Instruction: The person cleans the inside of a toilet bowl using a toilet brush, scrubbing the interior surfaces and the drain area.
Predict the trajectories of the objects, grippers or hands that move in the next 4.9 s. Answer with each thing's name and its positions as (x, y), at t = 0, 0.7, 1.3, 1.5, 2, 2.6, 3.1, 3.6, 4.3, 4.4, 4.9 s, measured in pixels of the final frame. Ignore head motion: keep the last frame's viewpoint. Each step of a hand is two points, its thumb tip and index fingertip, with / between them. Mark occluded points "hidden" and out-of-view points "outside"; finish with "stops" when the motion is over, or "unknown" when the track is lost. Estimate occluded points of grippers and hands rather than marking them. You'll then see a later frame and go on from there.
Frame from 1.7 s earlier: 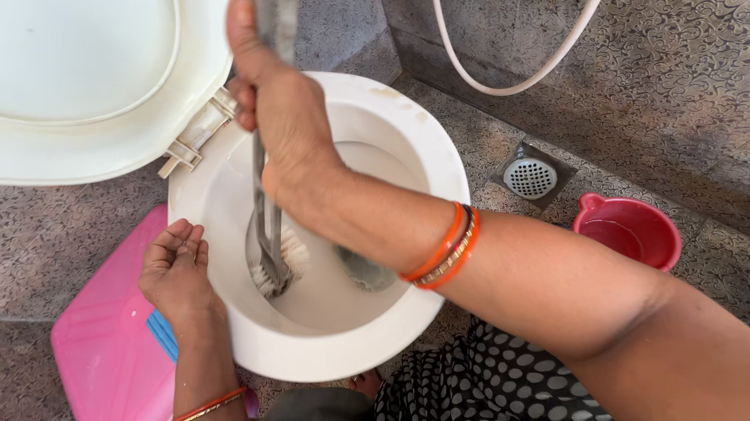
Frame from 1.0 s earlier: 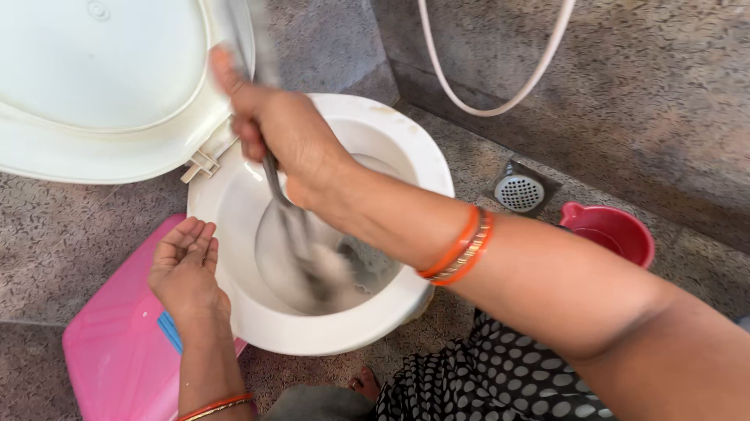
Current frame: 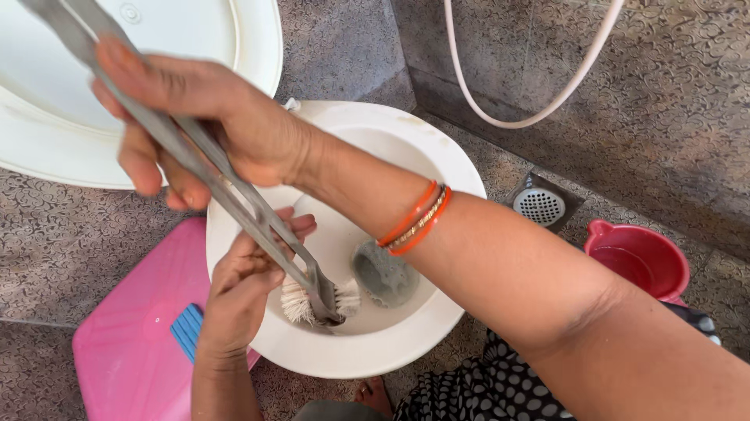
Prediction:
grey long-handled toilet brush with white bristles: (211, 170) (172, 195) (161, 157) (149, 235) (131, 254) (123, 244) (139, 220) (238, 116) outside outside outside
left hand: (281, 273)/(288, 211) (210, 251)/(212, 233) (209, 255)/(198, 223) (213, 250)/(201, 224) (204, 251)/(195, 227) (199, 253)/(194, 229) (210, 253)/(201, 232) (149, 312)/(123, 296) (62, 374)/(22, 373) outside outside
right hand: (132, 55)/(118, 116) (118, 195)/(109, 187) (65, 138)/(133, 153) (15, 214)/(109, 218) (18, 264)/(105, 248) outside/(89, 243) (30, 218)/(120, 212) (174, 48)/(216, 91) outside outside outside

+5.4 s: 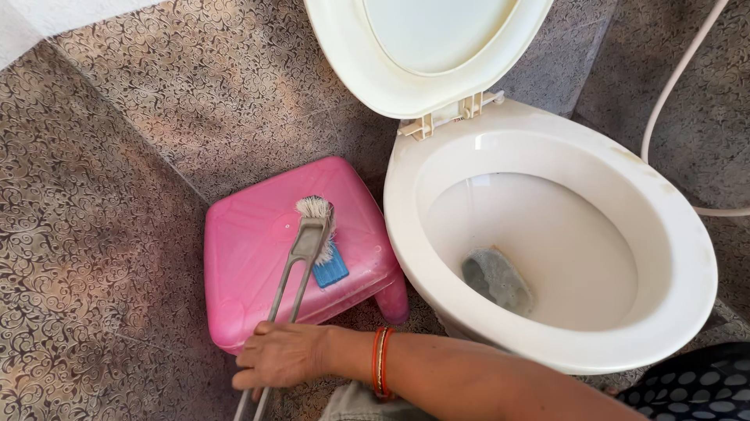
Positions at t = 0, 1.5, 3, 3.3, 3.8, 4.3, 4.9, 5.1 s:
grey long-handled toilet brush with white bristles: (277, 327) outside (254, 311) (239, 323) (260, 330) (287, 326) (305, 64) outside
left hand: (235, 364)/(237, 357) (353, 218)/(354, 195) (273, 323)/(270, 324) (216, 366)/(213, 361) (229, 322)/(241, 279) (255, 261)/(242, 223) (283, 193)/(260, 150) (410, 147)/(399, 83)
right hand: (258, 400)/(253, 384) outside (219, 367)/(202, 371) (229, 408)/(184, 400) (238, 376)/(213, 375) (273, 401)/(251, 390) (268, 60)/(243, 36) outside

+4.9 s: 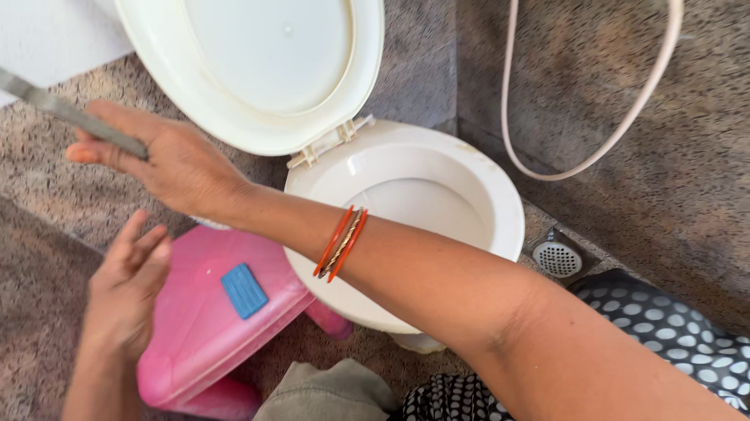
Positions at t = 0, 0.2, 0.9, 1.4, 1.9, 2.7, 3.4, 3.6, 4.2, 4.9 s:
grey long-handled toilet brush with white bristles: (129, 146) (176, 81) (302, 139) (333, 138) (340, 142) (350, 145) (391, 145) (392, 149) (385, 131) (260, 126)
left hand: (162, 249)/(140, 216) (250, 187)/(230, 137) (332, 169)/(323, 147) (345, 193)/(340, 188) (332, 212)/(328, 201) (302, 217)/(311, 196) (295, 220)/(302, 197) (295, 220)/(301, 198) (294, 220)/(300, 200) (283, 224)/(280, 201)
right hand: (83, 155)/(64, 139) (125, 86)/(126, 71) (298, 167)/(322, 110) (337, 182)/(336, 140) (339, 183)/(348, 175) (342, 168)/(342, 183) (369, 156)/(372, 174) (376, 156)/(360, 189) (361, 143)/(356, 151) (234, 160)/(265, 182)

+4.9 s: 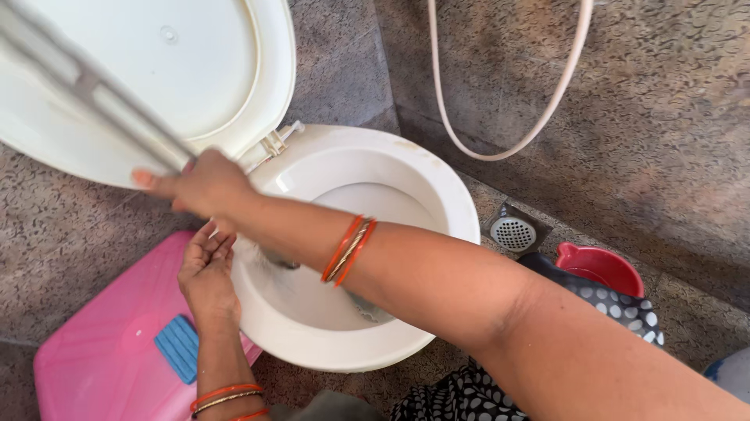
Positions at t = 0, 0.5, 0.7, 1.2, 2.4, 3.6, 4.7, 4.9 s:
grey long-handled toilet brush with white bristles: (164, 150) (221, 166) (192, 186) (240, 152) (256, 171) (278, 177) (304, 173) (276, 163)
left hand: (221, 253)/(213, 228) (222, 249)/(213, 223) (221, 247)/(214, 226) (226, 253)/(220, 228) (301, 221)/(284, 216) (321, 236)/(317, 228) (330, 268)/(311, 248) (286, 254)/(278, 237)
right hand: (136, 198)/(188, 212) (220, 220)/(247, 221) (218, 246)/(233, 240) (226, 188)/(239, 196) (284, 132)/(287, 98) (312, 160)/(308, 158) (275, 172)/(288, 151) (255, 168)/(259, 142)

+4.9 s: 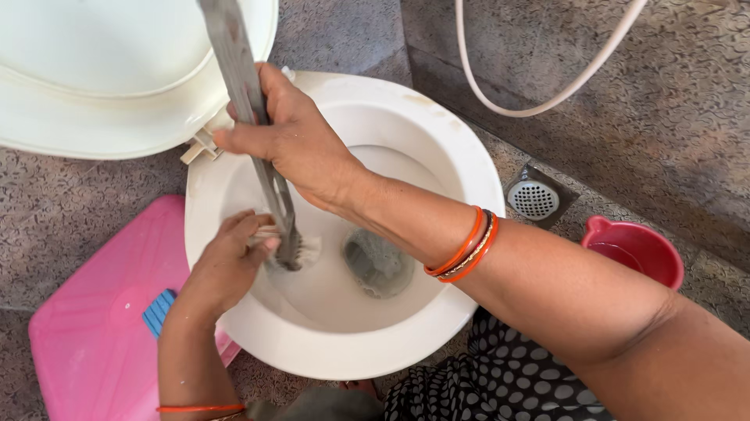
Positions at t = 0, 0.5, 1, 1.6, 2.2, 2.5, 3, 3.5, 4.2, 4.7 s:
grey long-handled toilet brush with white bristles: (258, 134) (264, 139) (262, 142) (301, 117) (276, 133) (244, 152) (251, 155) (262, 155) (291, 142) (281, 150)
left hand: (280, 242)/(272, 220) (256, 239)/(276, 209) (258, 248)/(270, 194) (228, 256)/(245, 199) (236, 259)/(257, 202) (244, 258)/(269, 205) (274, 262)/(285, 210) (324, 209)/(290, 173) (269, 247)/(268, 206) (272, 245)/(278, 210)
right hand: (228, 142)/(234, 105) (238, 120)/(229, 104) (216, 124)/(235, 146) (277, 39)/(283, 83) (234, 102)/(262, 122) (194, 145)/(232, 170) (211, 161)/(241, 177) (166, 108)/(192, 93) (235, 11)/(260, 88) (227, 27)/(258, 103)

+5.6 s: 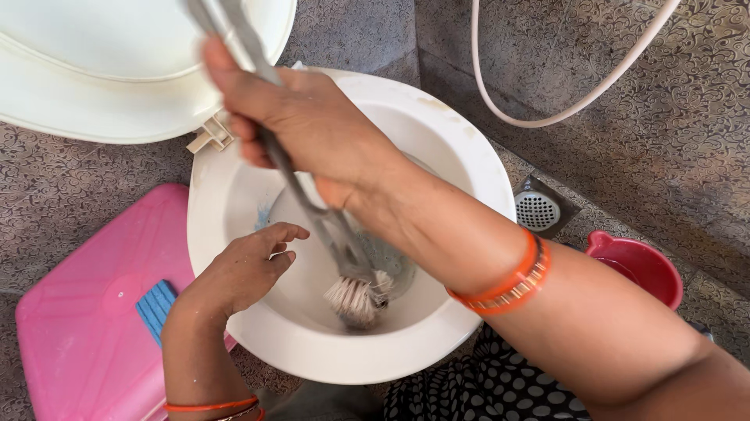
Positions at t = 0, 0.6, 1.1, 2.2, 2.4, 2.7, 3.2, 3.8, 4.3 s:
grey long-handled toilet brush with white bristles: (287, 164) (300, 156) (311, 152) (290, 150) (275, 157) (282, 160) (251, 176) (261, 206) (296, 191)
left hand: (290, 256)/(300, 235) (298, 263)/(306, 245) (297, 264)/(306, 246) (355, 247)/(325, 208) (340, 215)/(312, 199) (337, 223)/(331, 229) (328, 199)/(316, 163) (239, 151)/(286, 186) (314, 190)/(342, 205)
right hand: (216, 58)/(247, 124) (216, 81)/(256, 139) (260, 79)/(285, 129) (238, 93)/(267, 143) (204, 95)/(223, 142) (178, 137)/(244, 98) (143, 173)/(222, 104) (230, 72)/(245, 44) (266, 41)/(274, 64)

